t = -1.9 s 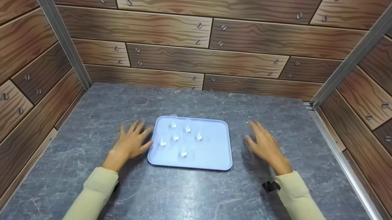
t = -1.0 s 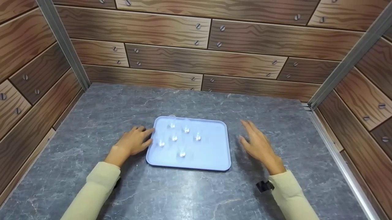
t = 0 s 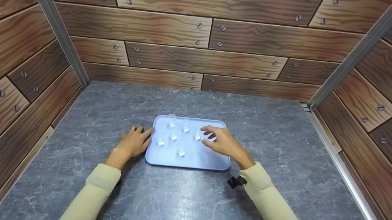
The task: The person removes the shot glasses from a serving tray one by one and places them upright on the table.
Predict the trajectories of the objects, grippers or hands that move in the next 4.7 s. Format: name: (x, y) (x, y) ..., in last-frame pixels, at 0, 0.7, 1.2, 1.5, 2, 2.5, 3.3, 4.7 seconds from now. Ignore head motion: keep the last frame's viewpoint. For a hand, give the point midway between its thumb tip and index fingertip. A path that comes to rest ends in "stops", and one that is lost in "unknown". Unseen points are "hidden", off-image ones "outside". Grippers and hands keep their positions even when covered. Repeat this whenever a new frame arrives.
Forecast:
clear shot glass: (182, 150) (182, 150) (182, 150) (183, 149) (182, 149) (185, 147) (215, 138) (262, 131)
right hand: (207, 138) (193, 146) (189, 148) (186, 149) (186, 150) (189, 150) (218, 140) (265, 130)

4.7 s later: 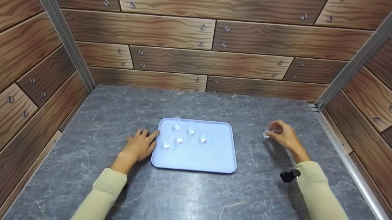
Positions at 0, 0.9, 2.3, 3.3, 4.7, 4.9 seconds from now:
clear shot glass: (268, 133) (288, 130) stops
right hand: (271, 131) (291, 128) (280, 119) (245, 132) (211, 135) (208, 135)

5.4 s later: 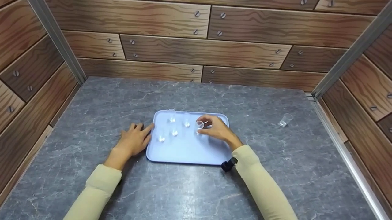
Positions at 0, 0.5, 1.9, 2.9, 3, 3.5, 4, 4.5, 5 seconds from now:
clear shot glass: (200, 128) (203, 126) (245, 132) (257, 131) (258, 131) (272, 131) (283, 132) (290, 134) (296, 136)
right hand: (203, 130) (207, 128) (248, 132) (259, 130) (260, 129) (274, 130) (285, 130) (293, 133) (299, 135)

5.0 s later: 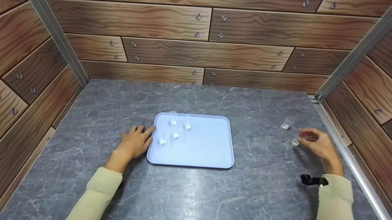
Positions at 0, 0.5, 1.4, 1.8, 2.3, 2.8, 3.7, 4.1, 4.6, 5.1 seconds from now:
right hand: (301, 138) (301, 140) (305, 137) (301, 133) (277, 132) (261, 134) (232, 132) (220, 129) (207, 127) (200, 126)

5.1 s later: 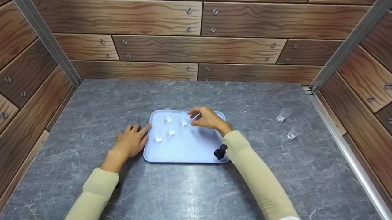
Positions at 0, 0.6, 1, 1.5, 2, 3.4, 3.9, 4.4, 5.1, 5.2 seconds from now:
clear shot glass: (184, 120) (184, 119) (185, 121) (191, 118) (204, 116) (248, 115) (258, 114) stops
right hand: (196, 122) (187, 121) (189, 123) (195, 121) (207, 119) (249, 116) (259, 113) (261, 113) (259, 107) (258, 105)

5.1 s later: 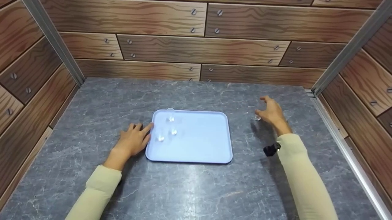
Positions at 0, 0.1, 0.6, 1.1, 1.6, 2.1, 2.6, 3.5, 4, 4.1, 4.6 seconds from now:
clear shot glass: (174, 129) (174, 129) (174, 129) (174, 129) (174, 129) (174, 129) (174, 129) (174, 128) (176, 128) (178, 128) (192, 126)
right hand: (261, 108) (260, 107) (246, 107) (224, 115) (212, 120) (198, 123) (187, 126) (178, 128) (181, 130) (183, 130) (196, 128)

